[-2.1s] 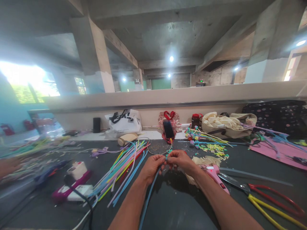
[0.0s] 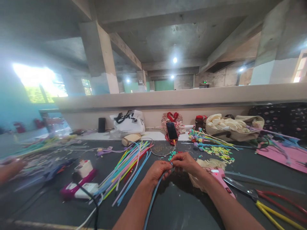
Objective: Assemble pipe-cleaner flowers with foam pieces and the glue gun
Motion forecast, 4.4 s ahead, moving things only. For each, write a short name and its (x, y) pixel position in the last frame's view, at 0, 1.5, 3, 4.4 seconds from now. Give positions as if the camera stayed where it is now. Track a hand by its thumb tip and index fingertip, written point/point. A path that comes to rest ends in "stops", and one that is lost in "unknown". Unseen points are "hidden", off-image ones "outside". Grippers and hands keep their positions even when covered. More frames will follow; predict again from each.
light blue pipe cleaner: (153, 196) (156, 191) (163, 190) (190, 192)
left hand: (172, 167)/(171, 170) (172, 161)/(169, 165) (174, 161)/(172, 164) (168, 157)/(166, 158)
right hand: (172, 163)/(170, 165) (175, 153)/(173, 158) (170, 157)/(171, 160) (166, 159)/(169, 165)

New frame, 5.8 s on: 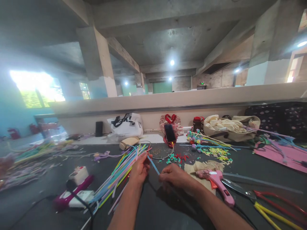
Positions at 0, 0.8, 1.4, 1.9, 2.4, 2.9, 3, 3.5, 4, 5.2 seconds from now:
light blue pipe cleaner: (160, 175) (159, 198) (163, 185) (165, 180) (165, 180) (165, 182) (165, 180) (165, 176) (173, 180) (176, 186)
left hand: (148, 153)/(149, 154) (169, 166)/(169, 167) (169, 162)/(168, 168) (171, 163)/(170, 170) (171, 161)/(169, 167) (170, 164)/(169, 170) (169, 163)/(169, 170) (169, 159)/(169, 167) (167, 158)/(167, 163) (164, 157)/(164, 161)
right hand: (162, 177)/(163, 183) (167, 162)/(170, 166) (173, 153)/(170, 162) (170, 160)/(171, 166) (170, 158)/(172, 167) (168, 164)/(169, 167) (169, 163)/(168, 167) (168, 161)/(168, 165) (168, 156)/(169, 164) (162, 162)/(164, 169)

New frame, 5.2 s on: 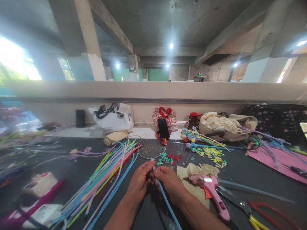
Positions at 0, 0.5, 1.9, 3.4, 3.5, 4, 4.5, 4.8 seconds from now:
light blue pipe cleaner: (167, 201) (152, 197) (195, 210) (157, 186) (157, 187) (159, 186) (152, 190) (153, 190)
pink hot glue gun: (210, 186) (210, 186) (222, 177) (191, 162) (193, 161) (189, 165) (196, 158) (192, 161)
left hand: (156, 163)/(154, 167) (151, 162)/(151, 164) (195, 215)/(195, 219) (161, 166)/(160, 171) (161, 166)/(160, 171) (162, 167)/(160, 172) (161, 166)/(159, 170) (160, 166)/(159, 170)
right hand: (152, 170)/(155, 179) (168, 164)/(167, 167) (228, 185)/(227, 190) (185, 167)/(182, 170) (186, 167)/(182, 168) (183, 167)/(179, 171) (192, 160)/(187, 166) (187, 164)/(183, 173)

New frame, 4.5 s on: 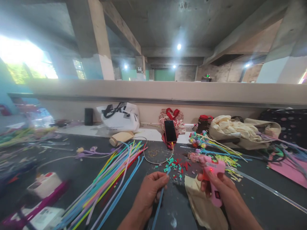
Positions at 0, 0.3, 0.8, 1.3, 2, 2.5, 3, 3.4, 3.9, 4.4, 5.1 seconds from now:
pink hot glue gun: (213, 170) (206, 173) (201, 177) (200, 178) (201, 178) (201, 178) (205, 180) (219, 186) (224, 198) stops
right hand: (208, 172)/(200, 178) (201, 176)/(195, 185) (196, 184)/(192, 196) (193, 186)/(199, 204) (194, 187)/(197, 202) (194, 186)/(195, 199) (197, 186)/(194, 198) (211, 188)/(216, 205) (223, 195)/(235, 215) (177, 177)/(175, 182) (178, 177)/(175, 178)

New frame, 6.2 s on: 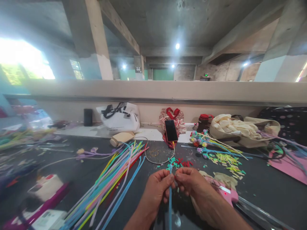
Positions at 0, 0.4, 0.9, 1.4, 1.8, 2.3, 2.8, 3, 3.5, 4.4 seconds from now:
light blue pipe cleaner: (170, 201) (168, 202) (168, 203) (166, 202) (163, 206) (165, 210) (165, 208) (165, 208) (162, 208) (160, 203)
small red foam piece: hidden hidden hidden hidden (185, 171) (183, 182) (181, 180) (179, 182) (178, 181) (175, 177)
left hand: (174, 174)/(173, 184) (176, 178)/(172, 188) (178, 180)/(173, 189) (174, 178)/(170, 191) (176, 181)/(172, 189) (180, 187)/(178, 193) (180, 185)/(178, 191) (180, 185)/(179, 190) (177, 182)/(177, 190) (174, 178)/(175, 185)
right hand: (176, 176)/(178, 181) (176, 180)/(178, 184) (177, 181)/(178, 184) (174, 180)/(175, 181) (186, 172)/(187, 175) (184, 178)/(186, 182) (182, 177)/(184, 180) (180, 177)/(182, 180) (179, 179)/(182, 182) (180, 172)/(179, 178)

